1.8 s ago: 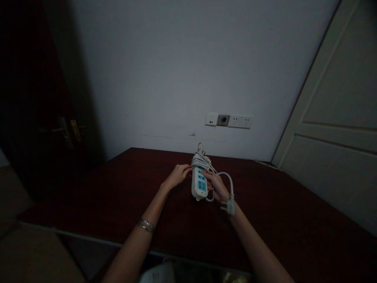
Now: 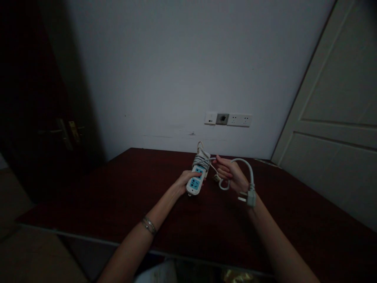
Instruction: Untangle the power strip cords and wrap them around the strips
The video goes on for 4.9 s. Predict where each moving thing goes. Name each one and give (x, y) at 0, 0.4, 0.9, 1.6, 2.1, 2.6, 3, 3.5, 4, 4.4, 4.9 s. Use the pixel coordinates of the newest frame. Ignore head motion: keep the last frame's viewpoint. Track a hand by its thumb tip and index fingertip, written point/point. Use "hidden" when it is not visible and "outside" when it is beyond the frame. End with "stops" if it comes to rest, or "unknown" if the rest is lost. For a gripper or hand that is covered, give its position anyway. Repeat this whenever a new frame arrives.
white power strip with blue sockets: (199, 171) (196, 171) (197, 169) (175, 152) (177, 153) (185, 158) (201, 187) (207, 204) (201, 179) (194, 166) (190, 167)
left hand: (201, 175)/(203, 175) (195, 170)/(202, 174) (193, 169)/(203, 171) (173, 150)/(183, 147) (176, 152)/(187, 151) (180, 159)/(190, 165) (190, 199)/(205, 198) (199, 213)/(205, 206) (200, 186)/(203, 181) (197, 171)/(196, 170) (190, 163)/(196, 170)
right hand: (218, 156)/(215, 163) (214, 172)/(213, 179) (206, 169)/(205, 177) (262, 165)/(260, 177) (257, 168)/(250, 175) (229, 185)/(232, 189) (222, 164)/(229, 165) (202, 150)/(210, 152) (192, 148)/(203, 152) (205, 168)/(208, 176) (199, 170)/(200, 174)

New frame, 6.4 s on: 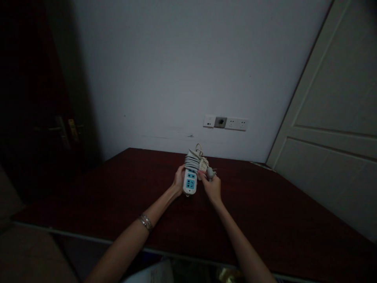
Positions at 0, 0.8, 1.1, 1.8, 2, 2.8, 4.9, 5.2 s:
white power strip with blue sockets: (191, 171) (188, 170) (190, 169) (199, 172) (197, 171) (198, 171) (212, 194) (204, 183)
left hand: (185, 165)/(195, 169) (182, 164)/(193, 168) (185, 165)/(195, 167) (201, 174)/(201, 172) (198, 172)/(201, 174) (196, 166)/(201, 173) (213, 204)/(211, 200) (210, 190)/(207, 188)
right hand: (199, 173)/(200, 172) (196, 172)/(195, 169) (198, 173)/(198, 173) (209, 168)/(208, 171) (208, 168)/(208, 166) (207, 169)/(206, 169) (183, 160)/(190, 162) (181, 157)/(192, 162)

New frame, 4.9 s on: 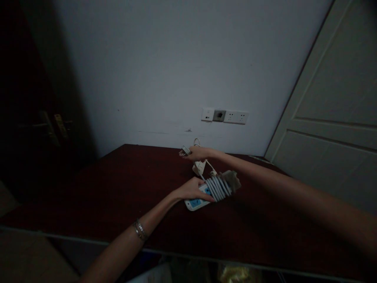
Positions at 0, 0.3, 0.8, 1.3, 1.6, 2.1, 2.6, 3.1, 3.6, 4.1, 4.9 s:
white power strip with blue sockets: (212, 191) (204, 180) (200, 179) (193, 170) (193, 170) (196, 169) (197, 168) (192, 167) (195, 166) (190, 164) (194, 170)
left hand: (213, 201)/(211, 197) (210, 186)/(206, 184) (204, 180)/(204, 172) (192, 173)/(194, 170) (198, 174)/(197, 171) (201, 176)/(202, 170) (195, 167)/(196, 163) (192, 165)/(194, 163) (193, 170)/(195, 162) (196, 175)/(190, 158) (187, 159)/(193, 159)
right hand: (181, 156)/(189, 158) (178, 154)/(191, 158) (178, 156)/(182, 160) (182, 164)/(180, 168) (200, 163)/(195, 166) (210, 162)/(206, 171) (210, 164)/(205, 169) (205, 167)/(205, 167) (207, 165)/(205, 162) (207, 165)/(209, 159) (207, 167)/(207, 157)

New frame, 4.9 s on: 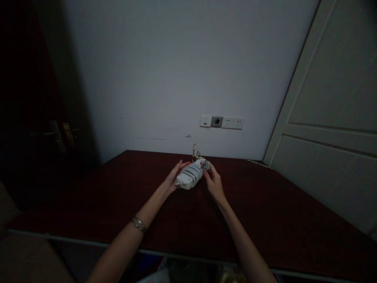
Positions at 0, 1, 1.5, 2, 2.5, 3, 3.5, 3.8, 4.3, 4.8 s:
left hand: (185, 163)/(191, 164) (190, 174)/(194, 170) (192, 175)/(196, 171) (191, 174)/(193, 167) (193, 174)/(195, 168) (192, 177)/(196, 169) (189, 172)/(193, 168) stops
right hand: (204, 171)/(204, 161) (202, 173)/(205, 158) (201, 174)/(200, 159) (200, 177)/(198, 163) (201, 173)/(200, 163) (199, 176)/(196, 167) (198, 178)/(198, 165) (199, 179)/(198, 168) (201, 179)/(199, 171) (202, 181)/(199, 167)

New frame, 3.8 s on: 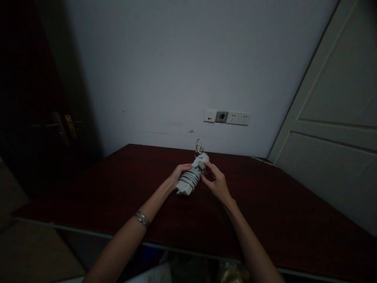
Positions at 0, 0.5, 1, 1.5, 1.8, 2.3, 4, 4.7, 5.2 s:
white power strip with blue sockets: (192, 175) (192, 175) (192, 176) (193, 182) (199, 172) (247, 167) (267, 169) stops
left hand: (193, 169)/(197, 165) (194, 170)/(197, 165) (192, 169)/(196, 166) (195, 171)/(205, 183) (190, 164)/(203, 176) (175, 158)/(181, 158) (177, 158)/(179, 161) (203, 164)/(201, 162) (198, 160)/(197, 155)
right hand: (203, 175)/(202, 164) (205, 175)/(203, 167) (206, 177)/(203, 163) (212, 186)/(204, 177) (213, 181)/(208, 175) (253, 168)/(251, 172) (270, 166)/(274, 165) (213, 170)/(212, 170) (211, 159)/(211, 156)

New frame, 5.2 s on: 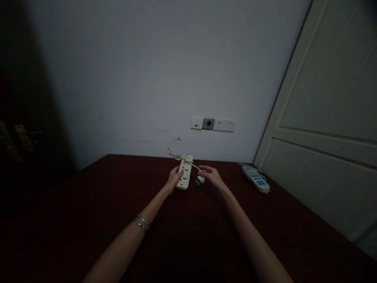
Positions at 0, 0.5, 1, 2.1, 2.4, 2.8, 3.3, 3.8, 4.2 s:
cream power strip: (185, 172) (175, 180) (176, 186) (182, 197) (184, 199) (181, 196) stops
left hand: (184, 173)/(184, 167) (176, 180)/(171, 168) (178, 184)/(175, 170) (184, 196)/(185, 177) (187, 195)/(187, 178) (184, 190)/(183, 177) (182, 189)/(182, 176) (184, 192)/(184, 179) (184, 191)/(184, 179)
right hand: (198, 172)/(198, 168) (192, 180)/(194, 170) (190, 182)/(192, 167) (193, 181)/(197, 175) (197, 177)/(201, 175) (193, 181)/(197, 174) (190, 185)/(196, 174) (191, 183)/(197, 177) (195, 179)/(195, 174)

